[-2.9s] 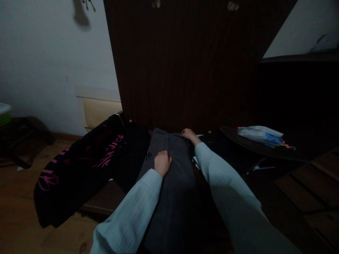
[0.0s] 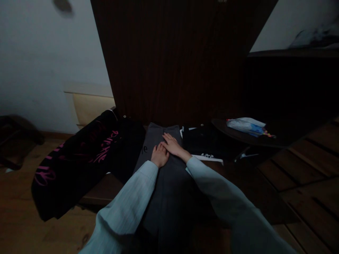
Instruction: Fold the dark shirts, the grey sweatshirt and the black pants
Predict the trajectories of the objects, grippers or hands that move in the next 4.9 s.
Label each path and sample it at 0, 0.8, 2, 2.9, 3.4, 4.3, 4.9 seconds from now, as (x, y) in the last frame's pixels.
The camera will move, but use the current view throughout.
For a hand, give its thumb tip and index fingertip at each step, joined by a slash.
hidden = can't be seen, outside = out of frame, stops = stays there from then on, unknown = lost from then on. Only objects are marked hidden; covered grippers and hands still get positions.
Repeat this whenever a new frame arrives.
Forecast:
grey sweatshirt with black lettering: (167, 176) (166, 187) (165, 175) stops
left hand: (169, 152)/(167, 145) (168, 171)/(168, 160) (159, 149)/(160, 141) (142, 157)/(139, 154) (165, 192)/(163, 196) (178, 211)/(183, 217) (163, 177)/(162, 167)
right hand: (161, 143)/(161, 136) (166, 167)/(166, 158) (173, 145)/(170, 141) (184, 160)/(187, 160) (178, 171)/(168, 172) (168, 168)/(166, 168) (166, 178)/(167, 165)

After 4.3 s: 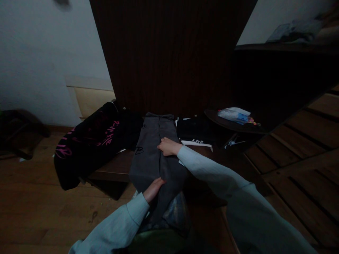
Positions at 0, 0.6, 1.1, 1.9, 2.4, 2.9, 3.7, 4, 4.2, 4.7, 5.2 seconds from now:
left hand: (169, 180)/(173, 185) (158, 158)/(158, 150) (157, 150)/(157, 142) (156, 144)/(160, 140) (161, 164)/(160, 169) (164, 170)/(166, 168) (167, 171)/(169, 171) (162, 181)/(157, 178) (156, 171)/(155, 170) (166, 180)/(163, 163) (163, 178)/(163, 166)
right hand: (163, 151)/(161, 151) (161, 158)/(162, 149) (159, 151)/(160, 143) (165, 158)/(165, 154) (171, 199)/(171, 176) (175, 193)/(173, 181) (183, 192)/(179, 180) (184, 198)/(173, 190) (185, 199)/(174, 193) (166, 159)/(164, 158) (155, 147)/(158, 145)

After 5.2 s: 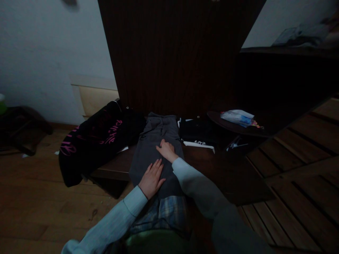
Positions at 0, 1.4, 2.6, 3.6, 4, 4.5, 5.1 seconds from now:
grey sweatshirt with black lettering: (158, 154) (159, 159) (161, 147) stops
left hand: (165, 179)/(164, 166) (138, 185)/(137, 178) (143, 144)/(141, 148) (141, 143)/(144, 136) (142, 140)/(141, 135) (134, 161)/(130, 150) (137, 170)/(138, 160)
right hand: (157, 147)/(160, 145) (181, 190)/(183, 183) (180, 149)/(184, 152) (184, 147)/(182, 150) (183, 146)/(179, 144) (188, 164)/(189, 160) (184, 171)/(181, 166)

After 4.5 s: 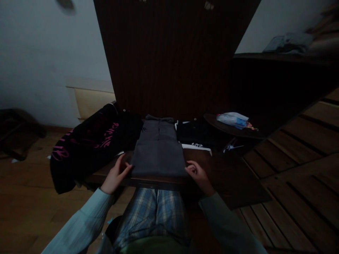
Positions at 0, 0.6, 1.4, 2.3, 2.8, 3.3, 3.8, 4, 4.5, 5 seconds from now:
grey sweatshirt with black lettering: (158, 148) (158, 149) (159, 159) stops
left hand: (131, 165)/(126, 153) (134, 174)/(134, 164) (133, 179)/(135, 166) (157, 153)/(151, 153) (161, 153)/(160, 153) (156, 152)/(149, 150) (152, 152)/(144, 152) (150, 151)/(144, 150) (159, 156)/(156, 151) (160, 148)/(158, 148)
right hand: (186, 168)/(187, 163) (182, 175)/(179, 170) (189, 171)/(189, 163) (166, 153)/(168, 151) (163, 151)/(164, 152) (172, 151)/(174, 150) (167, 151)/(169, 151) (163, 155)/(165, 152) (162, 157)/(165, 152) (160, 148)/(162, 152)

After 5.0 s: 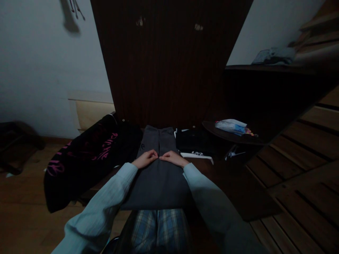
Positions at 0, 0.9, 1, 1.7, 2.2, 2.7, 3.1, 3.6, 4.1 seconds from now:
left hand: (159, 158)/(157, 158) (152, 162)/(148, 162) (155, 161)/(152, 162) (151, 158)/(147, 158) (141, 162)/(138, 160) (157, 162)/(152, 160) (158, 165)/(158, 161) (158, 162)/(157, 160) (157, 160)/(155, 159)
right hand: (159, 158)/(161, 162) (169, 163)/(173, 162) (168, 162)/(170, 161) (175, 159)/(178, 161) (178, 162)/(179, 162) (164, 163)/(167, 161) (162, 166)/(162, 163) (162, 162)/(164, 161) (158, 159)/(161, 160)

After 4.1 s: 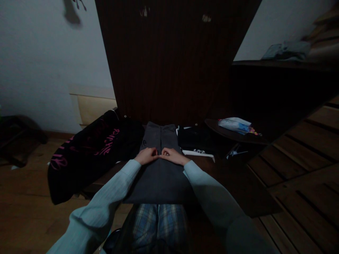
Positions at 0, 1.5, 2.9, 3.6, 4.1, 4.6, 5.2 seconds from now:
grey sweatshirt with black lettering: (160, 166) (159, 167) (165, 156) (162, 151) (163, 153) (164, 153) (162, 165)
left hand: (159, 156)/(157, 156) (138, 173)/(140, 159) (141, 139)/(142, 139) (146, 140)/(147, 134) (140, 156)/(136, 151) (143, 159)/(143, 153) (145, 153)/(144, 144)
right hand: (160, 156)/(163, 156) (189, 169)/(186, 161) (192, 145)/(189, 148) (182, 143)/(182, 142) (186, 161)/(191, 160) (184, 161)/(189, 161) (184, 156)/(190, 155)

